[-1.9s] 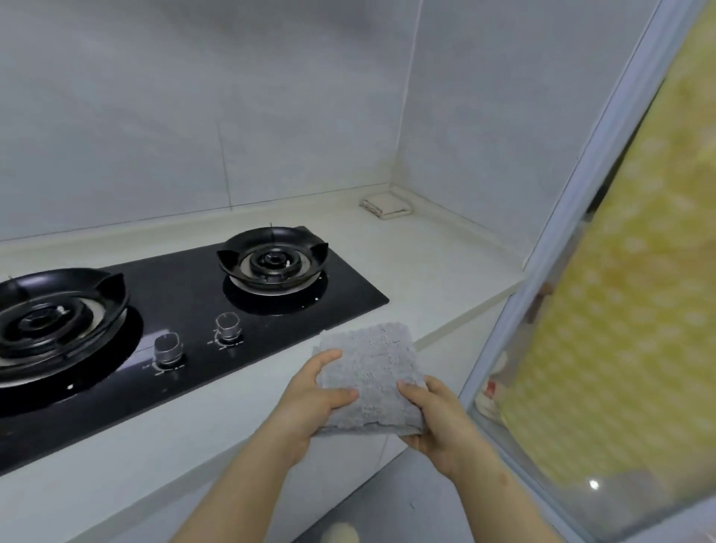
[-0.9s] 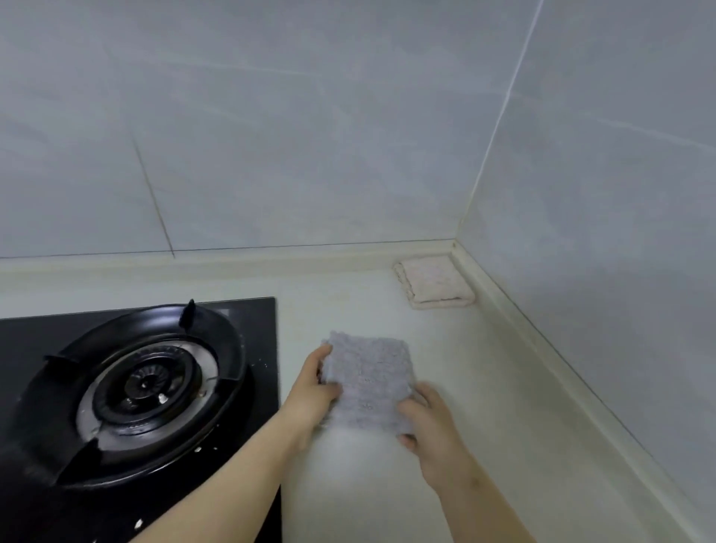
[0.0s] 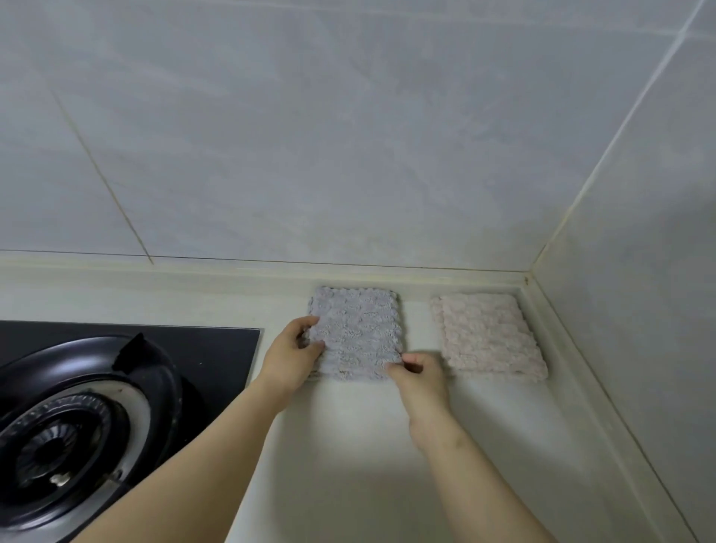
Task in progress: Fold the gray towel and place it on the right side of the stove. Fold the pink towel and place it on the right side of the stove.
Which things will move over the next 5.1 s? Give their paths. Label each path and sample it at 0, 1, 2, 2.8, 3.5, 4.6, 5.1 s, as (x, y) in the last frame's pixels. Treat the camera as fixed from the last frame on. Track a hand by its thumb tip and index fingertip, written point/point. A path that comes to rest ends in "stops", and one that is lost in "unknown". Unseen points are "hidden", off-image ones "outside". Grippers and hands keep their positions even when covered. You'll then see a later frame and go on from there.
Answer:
gray towel: (356, 333) (276, 428) hidden hidden hidden hidden hidden
left hand: (321, 340)/(318, 319) outside unknown
right hand: (385, 365)/(397, 355) outside unknown

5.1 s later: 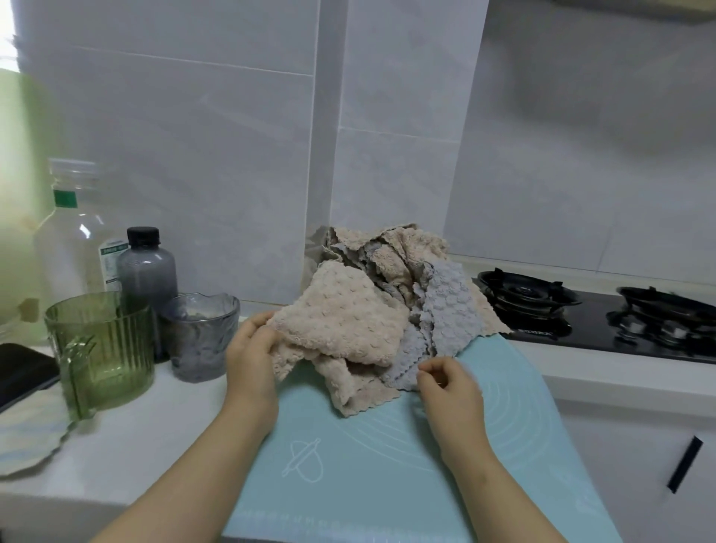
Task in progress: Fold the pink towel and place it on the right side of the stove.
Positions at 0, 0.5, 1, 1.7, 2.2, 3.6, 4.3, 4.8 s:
pink towel: (341, 330) (360, 328) (376, 364) (386, 396) (381, 398) (398, 375) (402, 377) (393, 412)
left hand: (286, 333)/(289, 313) (350, 399)/(384, 392) (345, 359)/(328, 328) (336, 317)/(328, 303) (343, 303)/(354, 304) (381, 449)/(384, 428) (312, 418)/(323, 415) (273, 445)/(275, 441)
right hand: (423, 375)/(415, 371) (432, 351)/(428, 346) (420, 364)/(413, 372) (435, 336)/(443, 316) (446, 328)/(439, 326) (445, 432)/(450, 399) (518, 423)/(501, 416) (571, 461)/(555, 453)

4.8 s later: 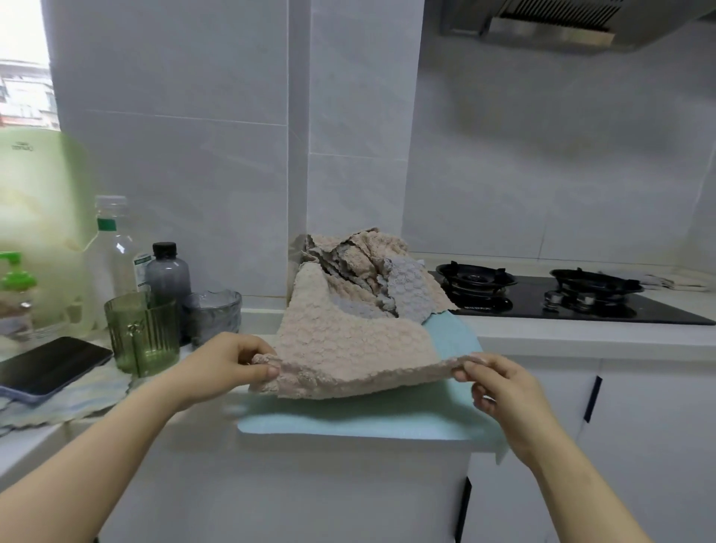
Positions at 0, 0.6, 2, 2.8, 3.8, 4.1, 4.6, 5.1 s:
pink towel: (358, 356) (355, 385) (348, 368) (346, 368) (343, 372) (343, 364) (339, 364) (325, 364)
left hand: (278, 374)/(279, 372) (274, 351)/(272, 356) (290, 332)/(283, 331) (284, 331)/(278, 334) (264, 340)/(286, 341) (306, 320)/(323, 314) (344, 371)/(358, 360) (289, 339)/(298, 335)
right hand: (462, 364)/(454, 362) (450, 354)/(453, 367) (411, 342)/(420, 340) (417, 314)/(416, 319) (407, 329)/(416, 318) (421, 349)/(430, 334) (409, 352)/(431, 360) (372, 305)/(382, 309)

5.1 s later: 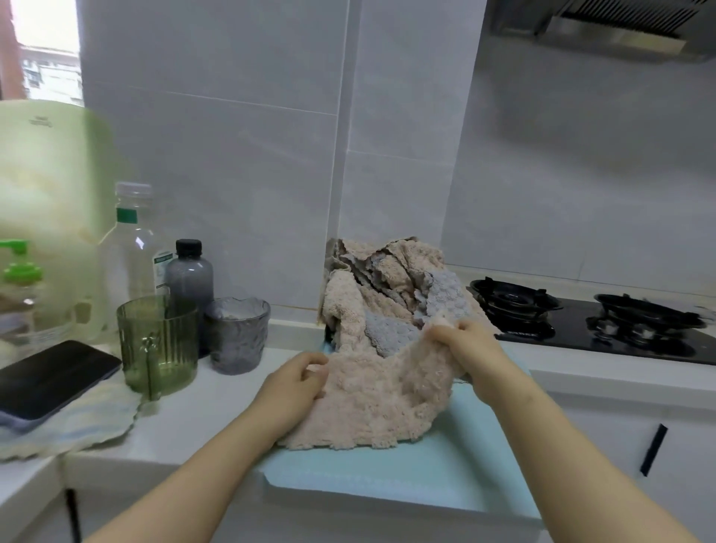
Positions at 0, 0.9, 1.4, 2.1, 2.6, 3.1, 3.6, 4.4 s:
pink towel: (367, 397) (326, 395) (333, 399) (340, 383) (348, 335) (502, 282) outside outside
left hand: (326, 364)/(335, 358) (284, 378)/(303, 370) (304, 387)/(318, 363) (310, 392)/(320, 372) (321, 395)/(308, 380) (439, 316)/(437, 347) outside outside
right hand: (425, 331)/(438, 337) (354, 383)/(358, 379) (350, 383)/(355, 355) (355, 385)/(383, 402) (353, 387)/(382, 397) (508, 330)/(476, 332) outside outside

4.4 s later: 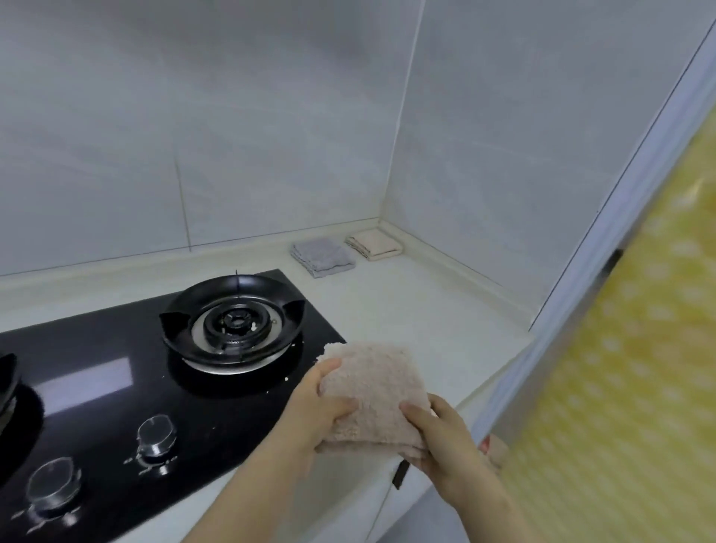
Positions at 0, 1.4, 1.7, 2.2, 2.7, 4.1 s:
pink towel: (374, 397) (434, 254) (436, 256) (445, 255) (446, 256) hidden
left hand: (356, 395)/(347, 356) (417, 281)/(402, 269) (419, 280)/(402, 269) (429, 280)/(409, 269) (353, 310)/(351, 303) unknown
right hand: (401, 404)/(399, 398) (443, 278)/(440, 284) (448, 280)/(443, 285) (456, 287)/(453, 289) (368, 304)/(364, 307) unknown

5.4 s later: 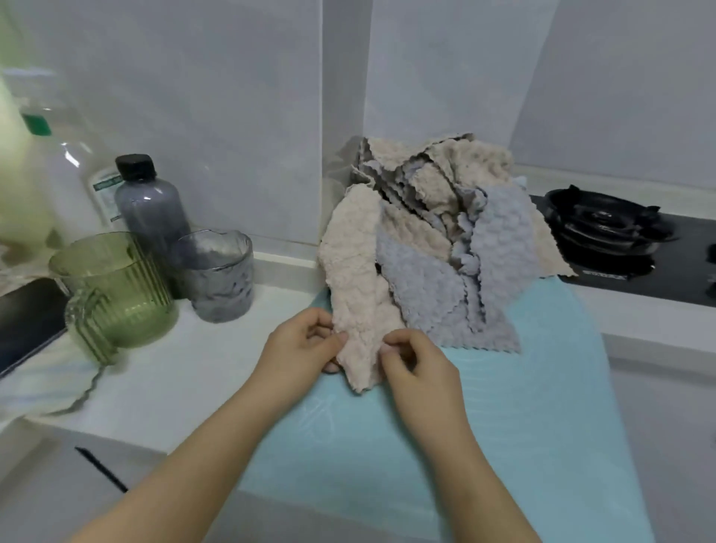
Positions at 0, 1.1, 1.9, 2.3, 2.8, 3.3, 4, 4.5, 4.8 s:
pink towel: (358, 286) (358, 335) (354, 358) (370, 366) (370, 363) (367, 428) (418, 334) (417, 357) (417, 357)
left hand: (343, 335)/(342, 331) (329, 324)/(336, 293) (312, 330)/(330, 327) (317, 314)/(323, 312) (299, 316)/(279, 284) (367, 341)/(354, 298) (337, 274)/(366, 203) (385, 302)/(380, 264) (378, 304)/(379, 291)
right hand: (383, 345)/(378, 337) (384, 344)/(388, 356) (371, 366)/(379, 322) (424, 348)/(414, 346) (425, 370)/(410, 366) (395, 388)/(416, 368) (535, 298)/(540, 301) (467, 317)/(482, 289) (483, 317)/(486, 300)

